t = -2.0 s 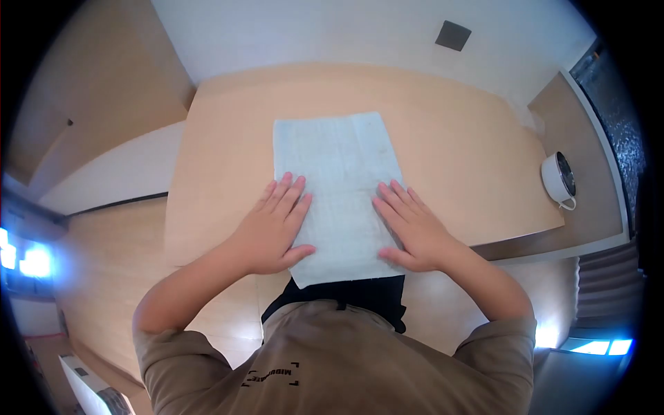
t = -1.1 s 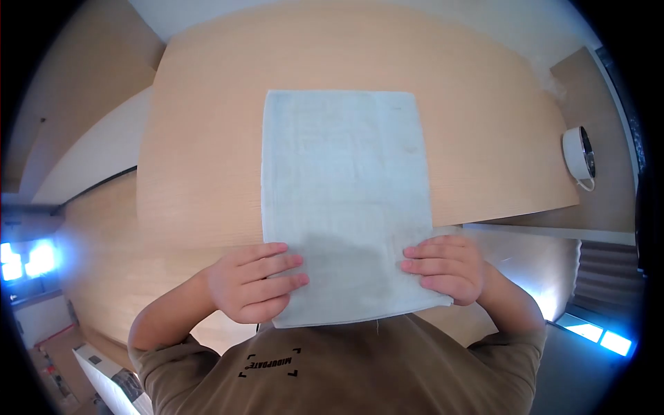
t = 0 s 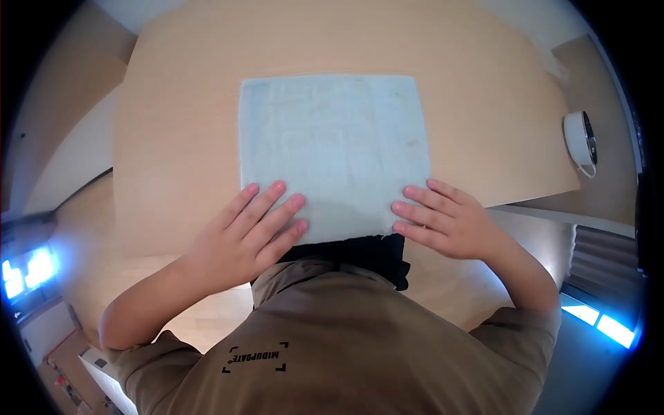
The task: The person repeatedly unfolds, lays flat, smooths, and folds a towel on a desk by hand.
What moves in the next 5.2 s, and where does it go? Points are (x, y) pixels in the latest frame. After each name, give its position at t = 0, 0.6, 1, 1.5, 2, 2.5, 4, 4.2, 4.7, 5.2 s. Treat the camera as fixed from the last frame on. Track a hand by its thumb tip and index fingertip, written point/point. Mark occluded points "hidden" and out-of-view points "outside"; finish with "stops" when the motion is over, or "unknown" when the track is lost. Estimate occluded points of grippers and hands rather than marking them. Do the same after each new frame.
light blue towel: (334, 158) (332, 167) (335, 189) (329, 250) (343, 278) (342, 174) (330, 159) (327, 167) (391, 106) (303, 173)
left hand: (276, 235)/(292, 219) (257, 301)/(259, 287) (270, 276)/(264, 266) (280, 319)/(275, 284) (254, 320)/(272, 330) (254, 148)/(263, 138) (248, 125)/(253, 99) (238, 142)/(236, 117) (289, 163)/(295, 132) (287, 260)/(266, 246)
right hand: (418, 225)/(403, 221) (430, 255)/(440, 239) (408, 248)/(417, 227) (432, 287)/(420, 278) (438, 289)/(435, 289) (430, 148)/(416, 138) (387, 107)/(386, 91) (402, 99)/(393, 93) outside (325, 268)/(304, 213)

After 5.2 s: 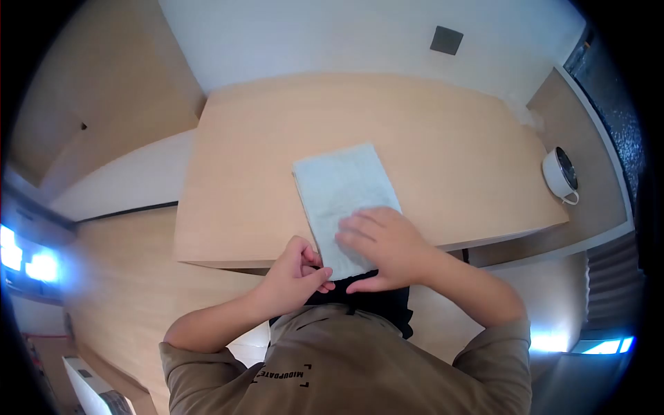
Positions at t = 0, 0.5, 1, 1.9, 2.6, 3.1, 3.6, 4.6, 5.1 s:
light blue towel: (345, 202) (344, 204) (354, 206) (385, 205) (299, 197) (352, 186) (370, 178) (374, 190) (359, 190)
left hand: (327, 269)/(313, 257) (337, 275)/(321, 262) (338, 264)/(339, 246) (355, 267)/(352, 262) (191, 221)/(185, 231) (294, 189)/(278, 177) (248, 154)/(246, 145) (259, 189)/(239, 154) (265, 143)/(240, 124)
right hand: (353, 272)/(343, 232) (373, 253)/(371, 242) (401, 237)/(398, 223) (461, 240)/(457, 232) (369, 252)/(366, 230) (386, 200)/(405, 196) (508, 134)/(502, 137) (487, 153)/(494, 139) (464, 124)/(470, 117)

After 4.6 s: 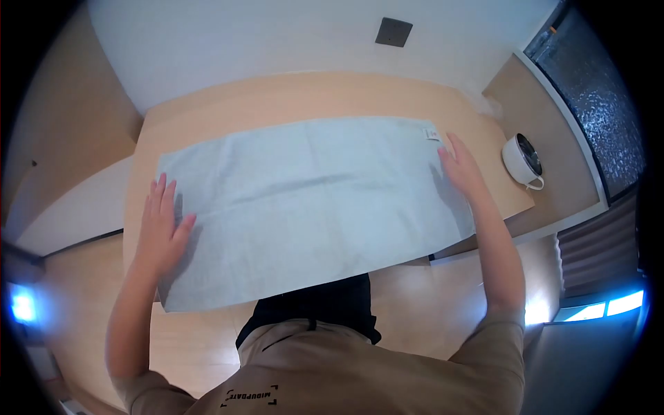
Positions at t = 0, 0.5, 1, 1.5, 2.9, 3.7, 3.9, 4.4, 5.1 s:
light blue towel: (313, 205) (301, 203) (298, 181) (290, 174) (301, 178) (294, 184) (291, 179) (283, 187) (342, 209)
left hand: (193, 220)/(171, 183) (197, 165)/(172, 147) (208, 134)/(182, 118) (197, 132)/(177, 117) (186, 271)/(156, 226) (193, 276)/(156, 237) (220, 280)/(185, 234) (222, 286)/(192, 239) (211, 307)/(221, 292)
right hand: (440, 148)/(448, 132) (414, 119)/(420, 109) (397, 107)/(411, 94) (399, 94)/(413, 79) (406, 91)/(404, 92) (390, 113)/(392, 99) (394, 103)/(395, 89) (351, 186)/(353, 153) (363, 316)/(377, 293)

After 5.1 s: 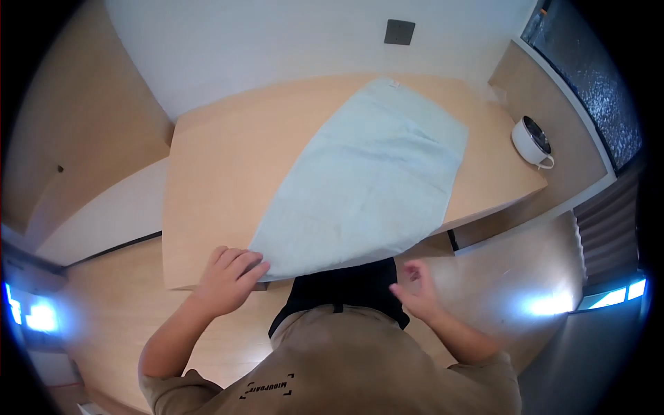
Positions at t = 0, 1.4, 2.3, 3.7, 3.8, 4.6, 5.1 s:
light blue towel: (368, 187) (401, 240) (391, 225) (390, 190) (390, 195) (398, 115) (329, 1)
left hand: (252, 281)/(263, 265) (317, 375)/(327, 368) (299, 352)/(308, 347) (313, 247)/(305, 237) (314, 256)/(308, 246) (276, 49)/(283, 53) outside
right hand: (392, 289)/(403, 267) (486, 347)/(490, 331) (466, 347)/(465, 340) (447, 258)/(441, 247) (452, 260)/(449, 247) (478, 74)/(470, 75) outside/(459, 1)

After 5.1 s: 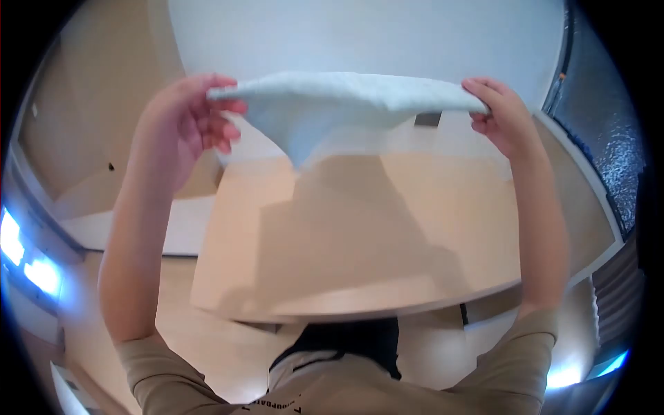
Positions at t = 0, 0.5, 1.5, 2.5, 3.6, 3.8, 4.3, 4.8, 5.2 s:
light blue towel: (337, 109) (335, 261) (338, 254) (332, 257) (321, 256) stops
left hand: (204, 80)/(229, 87) (290, 347)/(294, 333) (274, 266)/(273, 261) (260, 194)/(256, 191) (253, 297)/(258, 292) (254, 300)/(260, 298) (264, 302)/(263, 298) (285, 259)/(279, 241) (295, 252)/(277, 218)
right hand: (467, 83)/(462, 88) (425, 290)/(424, 286) (402, 230)/(405, 229) (355, 172)/(357, 169) (407, 277)/(402, 271) (409, 279)/(405, 273) (406, 283)/(404, 277) (379, 255)/(378, 238) (343, 235)/(350, 203)

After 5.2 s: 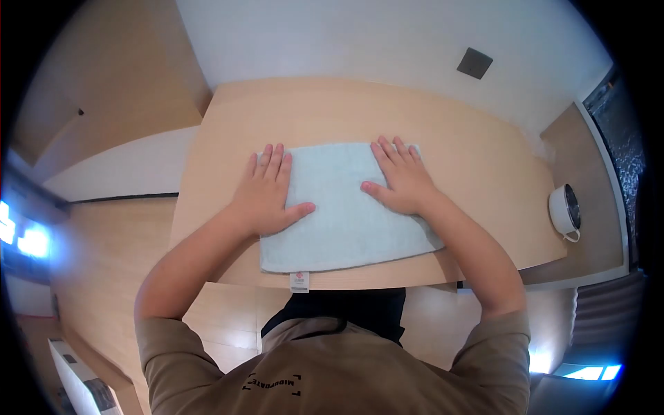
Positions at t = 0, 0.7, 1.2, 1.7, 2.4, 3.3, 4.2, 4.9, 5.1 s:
light blue towel: (342, 207) (357, 206) (368, 208) (356, 211) (354, 203) (351, 215) (311, 195) (319, 217) (320, 218)
left hand: (304, 202)/(281, 154) (325, 291)/(321, 261) (359, 234)/(354, 229) (338, 216)/(332, 216) (339, 265)/(335, 214) (288, 146)/(284, 140) (219, 214)/(217, 207) (246, 167)/(246, 155) (239, 173)/(239, 166)
right hand: (367, 184)/(377, 144) (395, 280)/(401, 246) (423, 241)/(431, 246) (420, 244)/(417, 234) (393, 277)/(406, 229) (376, 139)/(377, 134) (362, 237)/(357, 200) (394, 160)/(395, 160) (394, 159)/(395, 158)

